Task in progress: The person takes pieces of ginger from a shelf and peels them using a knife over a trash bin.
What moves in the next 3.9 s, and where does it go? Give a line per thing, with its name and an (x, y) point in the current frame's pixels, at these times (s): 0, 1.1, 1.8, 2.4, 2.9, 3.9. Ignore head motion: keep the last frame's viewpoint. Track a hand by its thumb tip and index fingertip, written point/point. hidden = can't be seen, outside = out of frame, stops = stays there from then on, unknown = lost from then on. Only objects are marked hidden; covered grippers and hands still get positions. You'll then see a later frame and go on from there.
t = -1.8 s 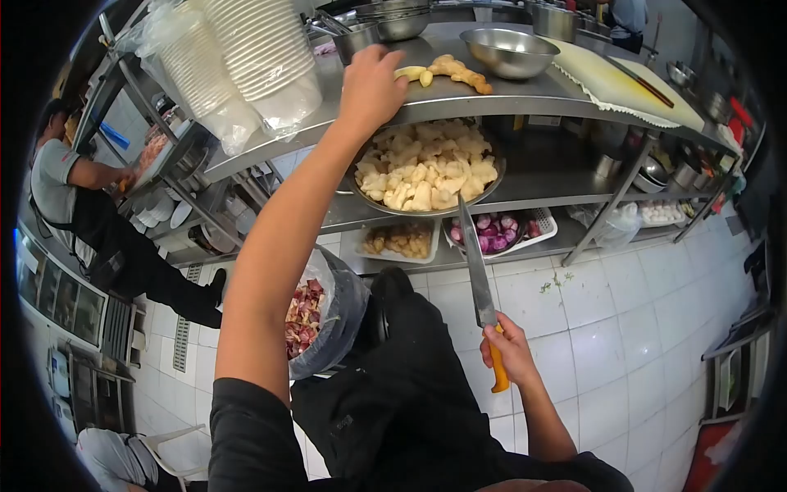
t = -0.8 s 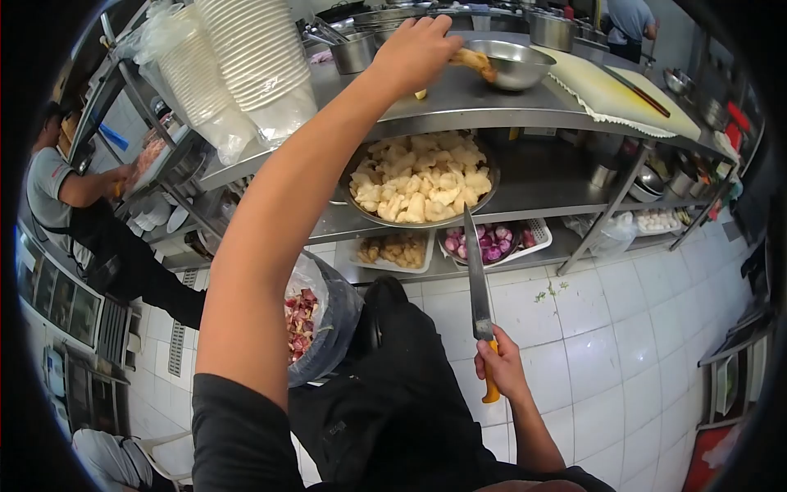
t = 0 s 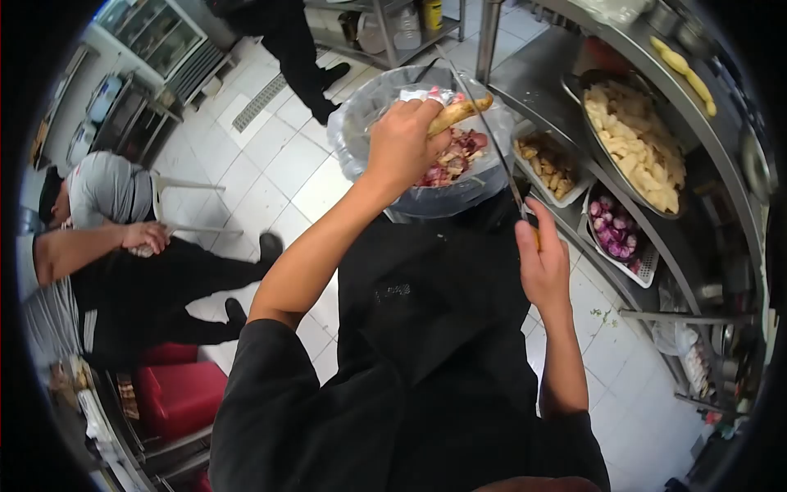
large knife with yellow handle: (502, 160) (453, 130) (433, 146) (432, 136) (436, 123) (435, 152)
knobbly piece of ginger: (454, 113) (416, 133) (407, 140) (416, 151) (405, 148) (380, 139)
left hand: (444, 132)/(440, 113) (420, 138)/(413, 124) (411, 148)/(403, 127) (416, 158)/(407, 144) (411, 151)/(398, 139) (388, 150)/(376, 136)
right hand: (521, 224)/(529, 203) (466, 140)/(457, 152) (466, 201)/(478, 182) (448, 160)/(457, 152) (459, 156)/(457, 150) (448, 176)/(466, 166)

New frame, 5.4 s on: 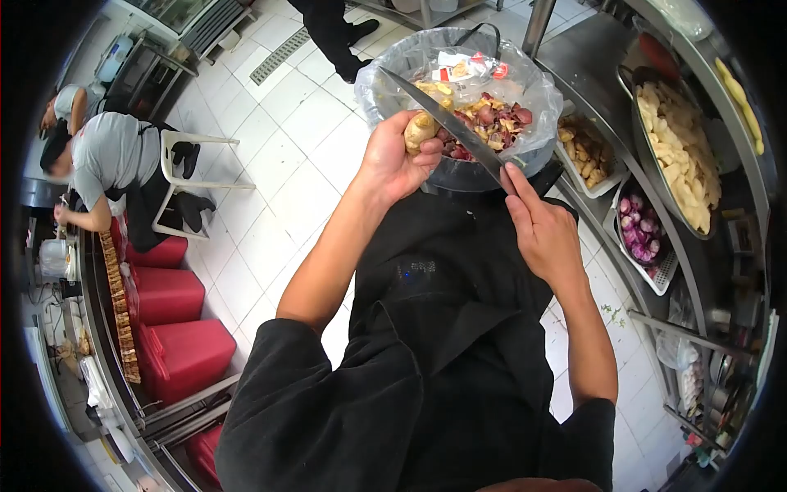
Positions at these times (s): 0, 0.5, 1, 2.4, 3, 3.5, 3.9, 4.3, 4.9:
large knife with yellow handle: (466, 139) (481, 124) (478, 111) (419, 108) (417, 122) (411, 117) (413, 113) (418, 111) (421, 111)
knobbly piece of ginger: (421, 129) (430, 131) (422, 115) (424, 130) (425, 117) (432, 117) (436, 119) (439, 121) (442, 126)
left hand: (419, 112)/(439, 115) (422, 114)/(445, 121) (406, 100)/(427, 98) (407, 116)/(419, 125) (411, 109)/(426, 118) (414, 110)/(431, 116) (420, 113)/(435, 120) (425, 114)/(441, 123) (425, 122)/(445, 128)
right hand: (510, 198)/(511, 166) (510, 159)/(513, 143) (518, 191)/(523, 175) (445, 156)/(470, 126) (448, 167)/(468, 132) (447, 164)/(466, 133) (450, 162)/(466, 136) (451, 158)/(466, 132) (454, 157)/(468, 134)

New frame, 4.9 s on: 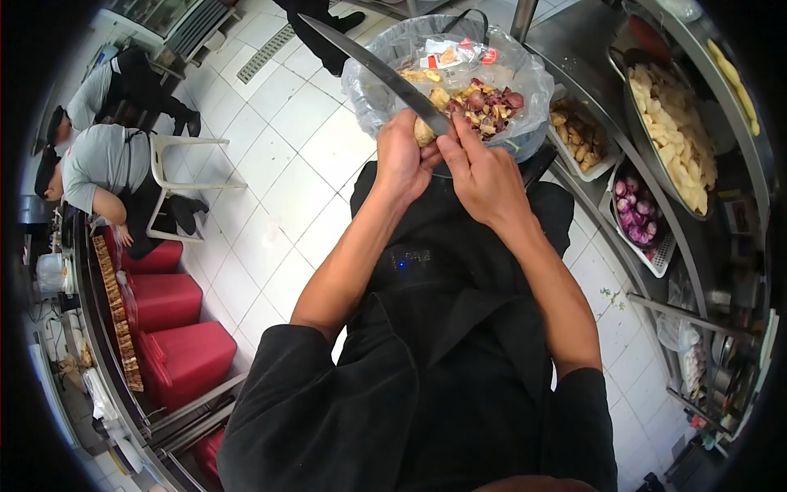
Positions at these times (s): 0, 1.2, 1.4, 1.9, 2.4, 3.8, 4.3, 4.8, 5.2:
large knife with yellow handle: (409, 97) (398, 113) (398, 115) (392, 121) (392, 111) (390, 109) (398, 106) (403, 95) (449, 59)
knobbly piece of ginger: (432, 112) (421, 105) (424, 105) (427, 111) (429, 109) (428, 110) (436, 116) (430, 130) (422, 127)
left hand: (414, 109)/(435, 114) (398, 96)/(433, 101) (400, 100)/(435, 103) (401, 105)/(430, 120) (406, 116)/(430, 118) (409, 115)/(434, 118) (409, 113)/(436, 108) (410, 118)/(433, 116) (399, 109)/(435, 111)
right hand: (445, 143)/(458, 119) (438, 163)/(455, 126) (438, 165)/(453, 128) (433, 169)/(453, 127) (433, 158)/(448, 121) (429, 155)/(444, 118) (436, 151)/(454, 117) (438, 139)/(453, 112) (468, 87)/(471, 76)

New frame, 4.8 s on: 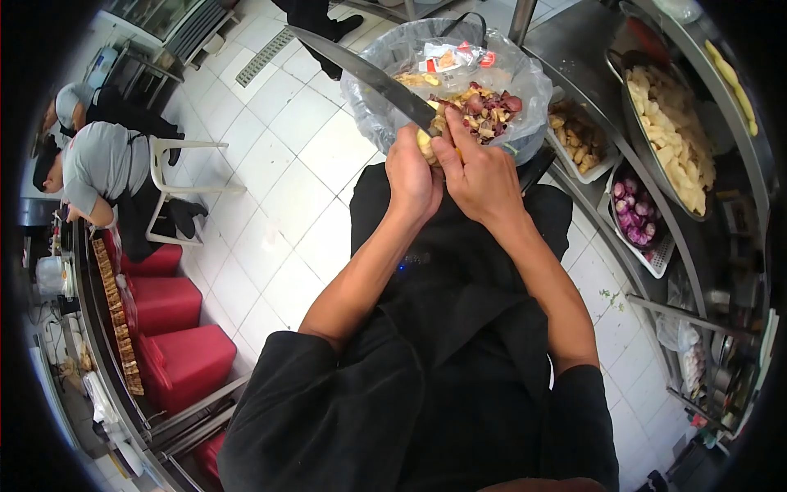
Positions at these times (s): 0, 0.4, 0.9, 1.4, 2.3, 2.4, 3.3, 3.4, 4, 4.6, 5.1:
large knife with yellow handle: (402, 100) (448, 64) (445, 62) (437, 95) (406, 132) (405, 134) (399, 133) (399, 125) (403, 107) (447, 82) (419, 84)
knobbly piece of ginger: (429, 134) (421, 131) (399, 130) (386, 124) (435, 112) (434, 112) (428, 109) (432, 112) (437, 115) (423, 132) (408, 119)
left hand: (409, 123)/(432, 120) (398, 114)/(434, 115) (382, 109)/(408, 115) (383, 109)/(407, 98) (409, 104)/(445, 101) (411, 103)/(447, 100) (409, 108)/(435, 101) (411, 110)/(440, 103) (413, 106)/(446, 95) (403, 117)/(434, 116) (392, 104)/(414, 102)
right hand: (437, 143)/(452, 117) (467, 91)/(469, 80) (453, 82)/(452, 72) (457, 151)/(475, 106) (451, 181)/(459, 136) (451, 181)/(459, 137) (441, 179)/(449, 134) (440, 172)/(449, 126) (444, 155)/(454, 114) (460, 91)/(454, 83) (459, 128)/(459, 103)

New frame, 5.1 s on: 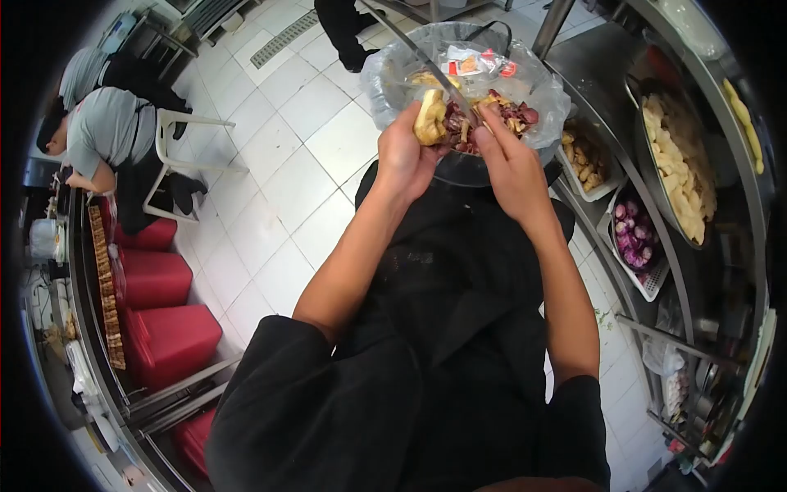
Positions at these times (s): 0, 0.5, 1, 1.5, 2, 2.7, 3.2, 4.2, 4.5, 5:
large knife with yellow handle: (448, 84) (460, 110) (434, 145) (434, 149) (430, 142) (417, 133) (421, 140) (417, 125) (414, 122) (428, 85)
left hand: (417, 100)/(438, 101) (417, 98)/(440, 102) (392, 96)/(419, 98) (420, 102)/(443, 101) (431, 105)/(449, 105) (402, 102)/(424, 100) (398, 96)/(425, 100) (423, 101)/(443, 105) (425, 104)/(440, 108) (436, 109)/(451, 118)
right hand: (482, 132)/(483, 108) (498, 172)/(503, 140) (468, 198)/(487, 155) (464, 195)/(493, 145) (456, 181)/(488, 134) (455, 180)/(472, 138) (456, 184)/(475, 142) (456, 173)/(475, 133) (447, 167)/(471, 127) (457, 120)/(464, 112)

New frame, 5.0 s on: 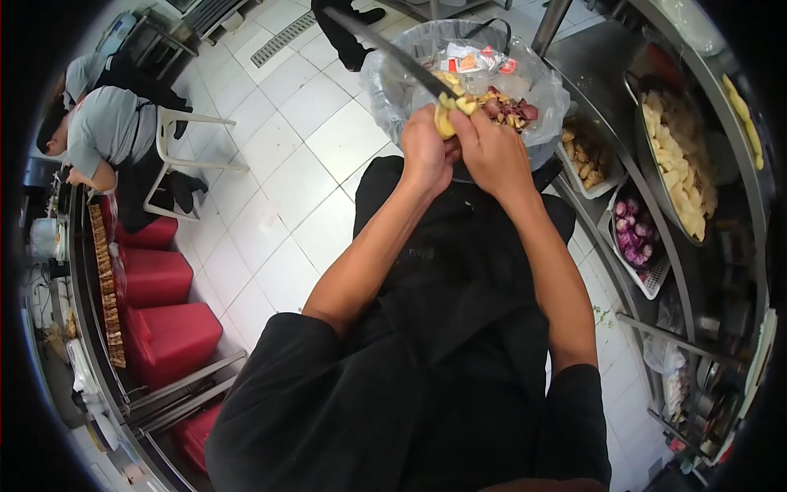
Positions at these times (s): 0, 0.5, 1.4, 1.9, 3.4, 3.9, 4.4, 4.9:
large knife with yellow handle: (427, 81) (437, 85) (415, 110) (415, 112) (415, 111) (421, 105) (461, 75) (429, 100)
knobbly piece of ginger: (444, 118) (431, 110) (434, 102) (440, 104) (437, 101) (440, 106) (442, 121) (448, 116)
left hand: (435, 105)/(450, 113) (417, 98)/(438, 107) (410, 95)/(430, 96) (429, 94)/(439, 99) (414, 93)/(434, 92) (417, 97)/(438, 101) (431, 104)/(454, 109) (431, 101)/(454, 109)
right hand: (456, 115)/(463, 108) (466, 120)/(473, 102) (450, 153)/(467, 118) (454, 155)/(467, 125) (453, 153)/(464, 124) (460, 146)/(470, 120) (485, 110)/(486, 96) (460, 139)/(472, 112)

